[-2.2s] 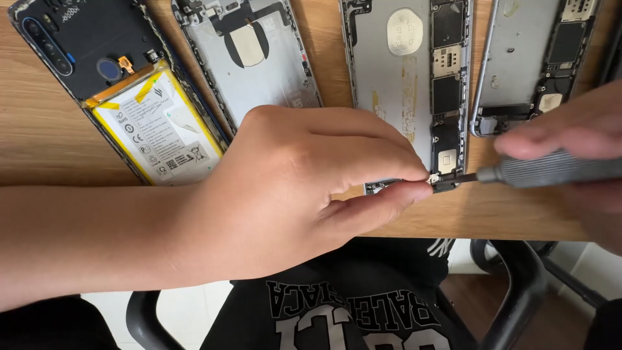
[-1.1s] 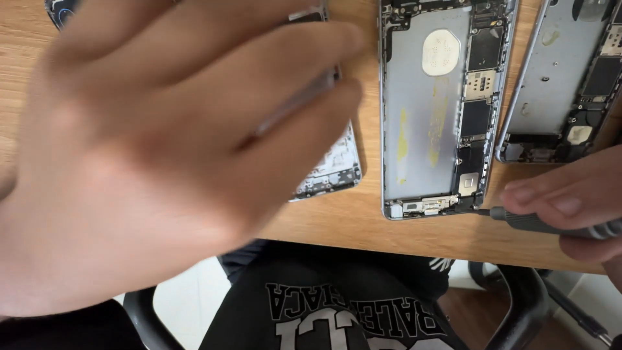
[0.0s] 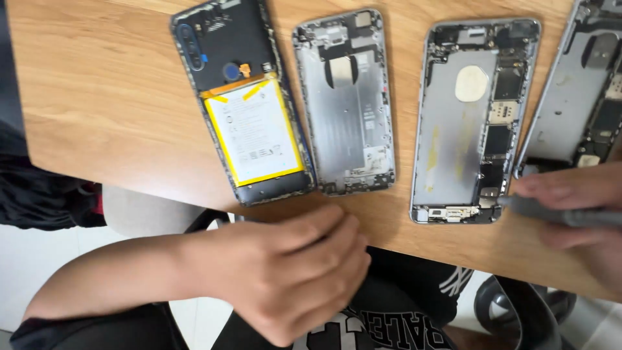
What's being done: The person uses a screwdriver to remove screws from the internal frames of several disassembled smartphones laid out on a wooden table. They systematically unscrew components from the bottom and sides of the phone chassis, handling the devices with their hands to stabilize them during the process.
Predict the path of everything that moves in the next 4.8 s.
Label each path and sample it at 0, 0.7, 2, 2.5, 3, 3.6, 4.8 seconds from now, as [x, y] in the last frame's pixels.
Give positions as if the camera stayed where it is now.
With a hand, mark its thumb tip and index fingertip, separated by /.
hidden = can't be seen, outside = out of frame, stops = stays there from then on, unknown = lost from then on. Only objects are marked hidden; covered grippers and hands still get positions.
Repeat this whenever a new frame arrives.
silver precision screwdriver: [573, 217] [561, 220] [596, 227] [572, 266] [575, 270] [572, 274] [567, 281]
left hand: [349, 284]/[365, 255] [397, 281]/[419, 235] [459, 235]/[469, 212] [462, 245]/[472, 217] [463, 239]/[471, 219] [455, 229]/[469, 216] [408, 176]/[455, 206]
right hand: [530, 240]/[535, 199] [517, 231]/[506, 196] outside/[586, 200] [560, 266]/[537, 243] [529, 274]/[546, 275] [529, 288]/[535, 277] [590, 295]/[521, 260]

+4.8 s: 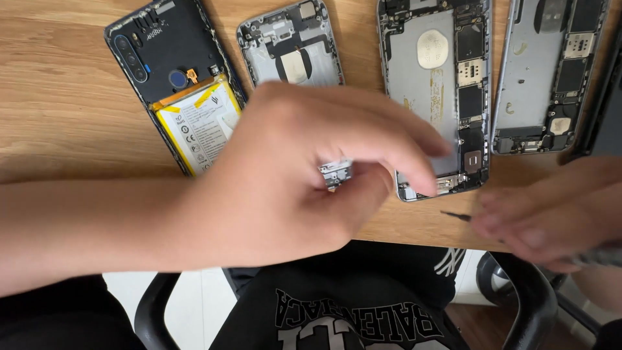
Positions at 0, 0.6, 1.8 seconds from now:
silver precision screwdriver: [554, 249] [530, 241] [489, 227]
left hand: [373, 163]/[422, 189] [394, 128]/[384, 138] [393, 129]/[375, 147]
right hand: [578, 259]/[507, 233] [506, 243]/[459, 208] [559, 280]/[466, 207]

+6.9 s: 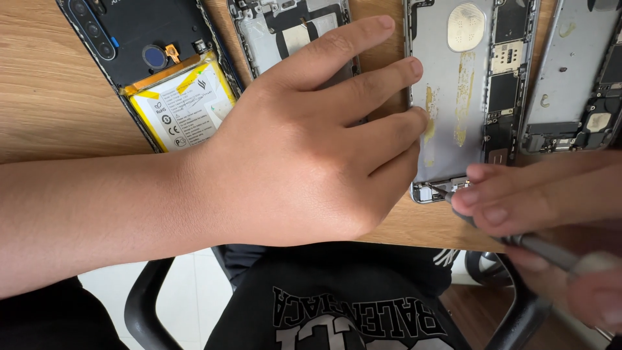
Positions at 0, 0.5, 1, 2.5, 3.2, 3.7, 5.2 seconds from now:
silver precision screwdriver: hidden [523, 216] [515, 216] [508, 240] [506, 233] [523, 180] [355, 0]
left hand: [410, 116]/[374, 155] [415, 116]/[381, 148] [411, 123]/[385, 149] [408, 124]/[380, 150] [346, 337]/[344, 316] [307, 255]/[302, 270] [312, 244]/[302, 262]

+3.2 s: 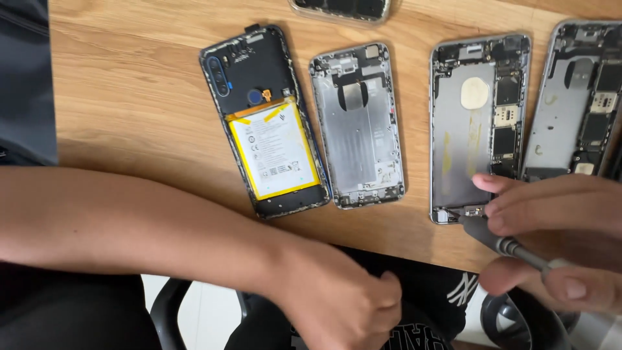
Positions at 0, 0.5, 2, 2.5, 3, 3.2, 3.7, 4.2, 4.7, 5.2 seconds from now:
silver precision screwdriver: [505, 246] [523, 211] [400, 75] [434, 82] [477, 86] [537, 75] [526, 83] [458, 126] [458, 121] outside
left hand: [365, 340]/[364, 323] [330, 270]/[324, 283] [335, 260]/[324, 275] unknown
right hand: [524, 300]/[506, 222] [513, 240]/[496, 243] [379, 86]/[437, 111] [407, 94]/[489, 8] [446, 103]/[527, 37] [498, 88]/[487, 67] [484, 101]/[476, 81] [427, 135]/[425, 119] [432, 131]/[434, 110] outside/[611, 119]

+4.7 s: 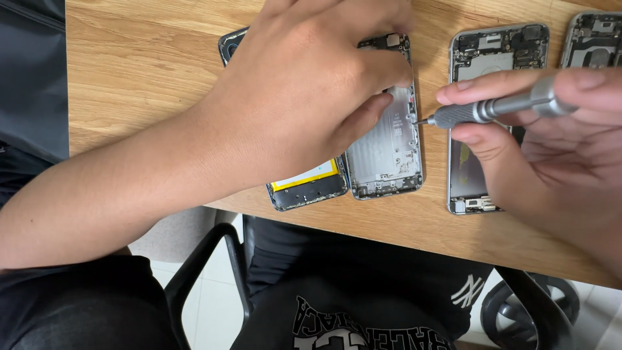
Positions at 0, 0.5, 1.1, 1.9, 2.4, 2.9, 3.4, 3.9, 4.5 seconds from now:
silver precision screwdriver: [483, 111] outside outside outside outside outside outside outside outside
large silver phone chassis with yellow glue marks: [496, 119] [501, 123] [510, 115] [505, 116] [503, 115] [506, 115] [503, 114] [505, 115] [486, 118]
left hand: [381, 96]/[389, 88] [519, 175]/[527, 168] [575, 218]/[594, 196] [567, 200]/[583, 195] [561, 197]/[571, 193] [568, 209]/[584, 197] [569, 207]/[580, 197] [576, 212]/[586, 197] [451, 113]/[438, 152]
right hand: [455, 122]/[458, 100] outside [608, 230]/[618, 162] [591, 205]/[608, 158] [614, 180]/[616, 159] [600, 205]/[601, 156] [603, 225]/[607, 162] [603, 229]/[603, 164] [613, 229]/[579, 189]

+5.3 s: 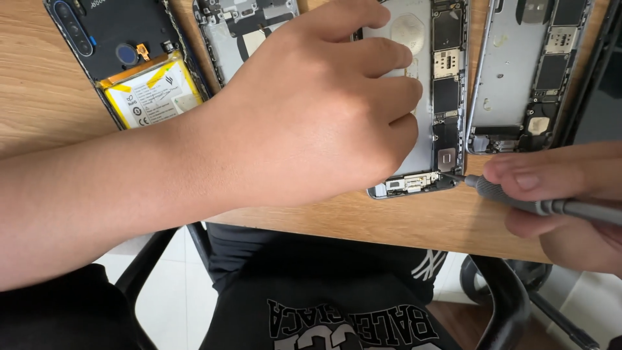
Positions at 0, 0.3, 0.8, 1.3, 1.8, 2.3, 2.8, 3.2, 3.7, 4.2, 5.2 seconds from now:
silver precision screwdriver: [546, 206] [538, 204] [547, 207] [542, 206] [539, 211] [553, 214] [527, 222] [520, 222] [513, 227] [491, 230] [501, 233]
right hand: [529, 201]/[515, 183] [517, 178]/[500, 180] [521, 187]/[518, 187] [511, 188]/[510, 187] [533, 202]/[512, 184] [510, 193]/[524, 187] [508, 197]/[493, 191] [519, 199]/[484, 198] [571, 249]/[484, 215] [565, 295]/[511, 209] [565, 288]/[475, 224]

